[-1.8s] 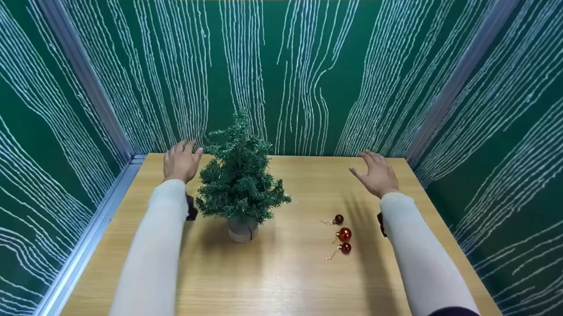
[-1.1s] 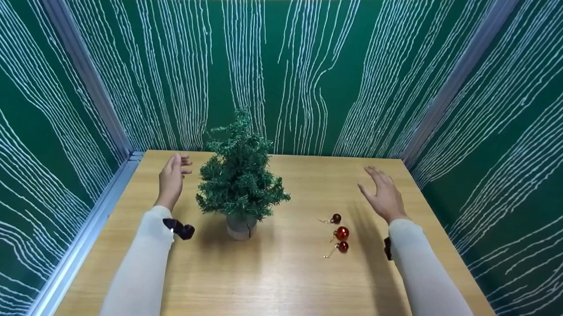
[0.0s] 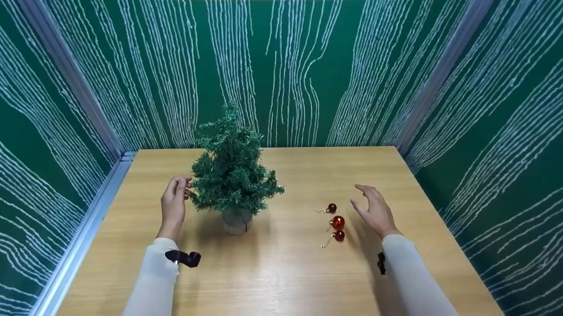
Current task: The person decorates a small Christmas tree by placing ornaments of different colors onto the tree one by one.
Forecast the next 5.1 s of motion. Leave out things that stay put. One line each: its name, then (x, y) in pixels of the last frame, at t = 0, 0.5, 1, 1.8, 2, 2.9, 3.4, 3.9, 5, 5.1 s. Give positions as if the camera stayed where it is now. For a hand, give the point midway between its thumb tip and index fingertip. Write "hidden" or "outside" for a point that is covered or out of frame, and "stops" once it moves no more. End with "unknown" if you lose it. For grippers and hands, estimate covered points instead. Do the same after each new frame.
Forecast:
left hand: (198, 176) (201, 179) (202, 183) (199, 192) (200, 195) (204, 198) stops
right hand: (364, 191) (360, 204) (356, 215) (349, 226) (347, 227) (348, 234) stops

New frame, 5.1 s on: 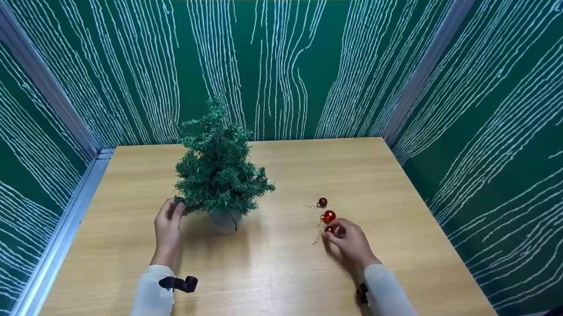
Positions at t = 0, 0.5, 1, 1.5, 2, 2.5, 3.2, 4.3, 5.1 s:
small red ball ornament: (329, 231) (325, 232) (324, 233) (321, 231) (318, 232) (316, 230) (312, 225) (304, 222) (294, 222)
left hand: (194, 201) (194, 203) (195, 205) (196, 203) (196, 204) (196, 206) (199, 209) (204, 212) (204, 214)
right hand: (337, 229) (333, 231) (332, 231) (330, 230) (327, 230) (326, 228) (322, 224) (315, 221) (305, 220)

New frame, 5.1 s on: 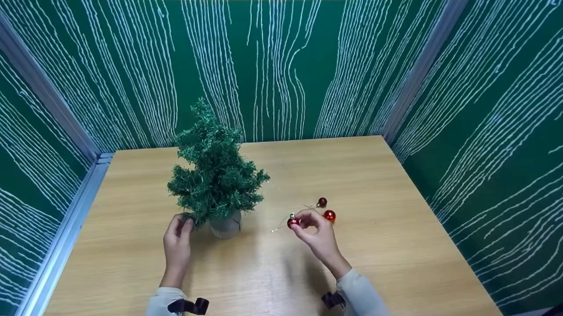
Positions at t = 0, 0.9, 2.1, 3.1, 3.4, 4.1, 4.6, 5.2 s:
small red ball ornament: (293, 223) (285, 224) (276, 224) (267, 223) (265, 222) (259, 222) (256, 221) (252, 223)
left hand: (203, 216) (206, 219) (192, 215) (201, 211) (207, 214) (213, 218) (232, 224) (246, 219)
right hand: (304, 221) (296, 222) (286, 221) (278, 220) (275, 219) (270, 219) (267, 218) (263, 220)

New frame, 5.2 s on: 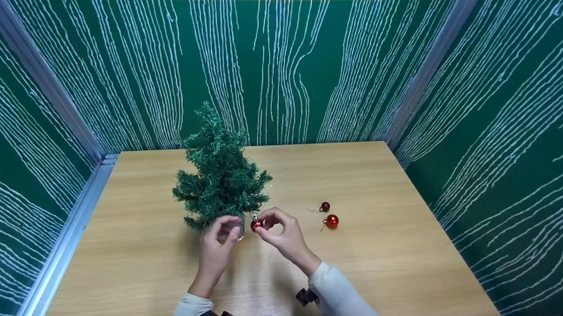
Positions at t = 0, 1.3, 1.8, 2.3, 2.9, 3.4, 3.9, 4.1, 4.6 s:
small red ball ornament: (257, 226) (250, 231) (250, 232) (250, 232) (251, 235) (248, 239) (246, 243) stops
right hand: (268, 223) (260, 228) (259, 229) (261, 230) (262, 232) (260, 237) (258, 240) stops

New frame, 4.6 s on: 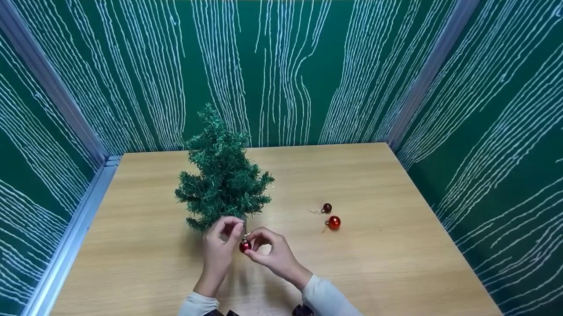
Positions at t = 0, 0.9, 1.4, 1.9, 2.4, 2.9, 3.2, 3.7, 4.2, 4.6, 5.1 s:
small red ball ornament: (245, 247) (241, 241) (240, 240) (243, 236) (242, 229) (241, 225) (240, 225) (241, 225) (239, 227) (237, 229) (234, 228)
left hand: (253, 222) (253, 221) (252, 220) (248, 217) (247, 211) (242, 206) (239, 204) (239, 206) (239, 208) (239, 211) (227, 211)
right hand: (257, 244) (255, 226) (251, 223) (252, 220) (255, 213) (253, 209) (252, 207) (253, 208) (256, 212) (259, 217) (265, 218)

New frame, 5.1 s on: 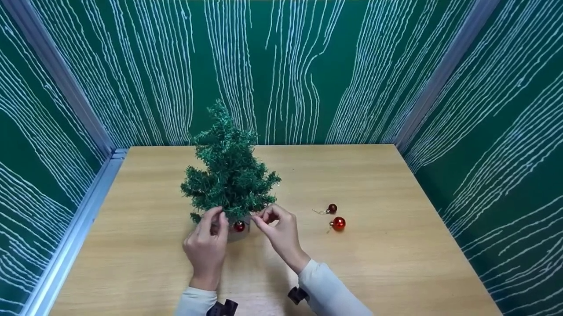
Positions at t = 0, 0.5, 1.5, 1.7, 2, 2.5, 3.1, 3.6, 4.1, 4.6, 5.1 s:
left hand: (232, 209) (224, 208) (224, 211) (225, 212) (225, 212) (224, 211) (224, 211) (223, 211) (222, 211) (220, 210) (217, 209)
right hand: (270, 217) (299, 209) (349, 217) (350, 219) (349, 220) (350, 222) (350, 223) (349, 225) (348, 226) (346, 220) (343, 222)

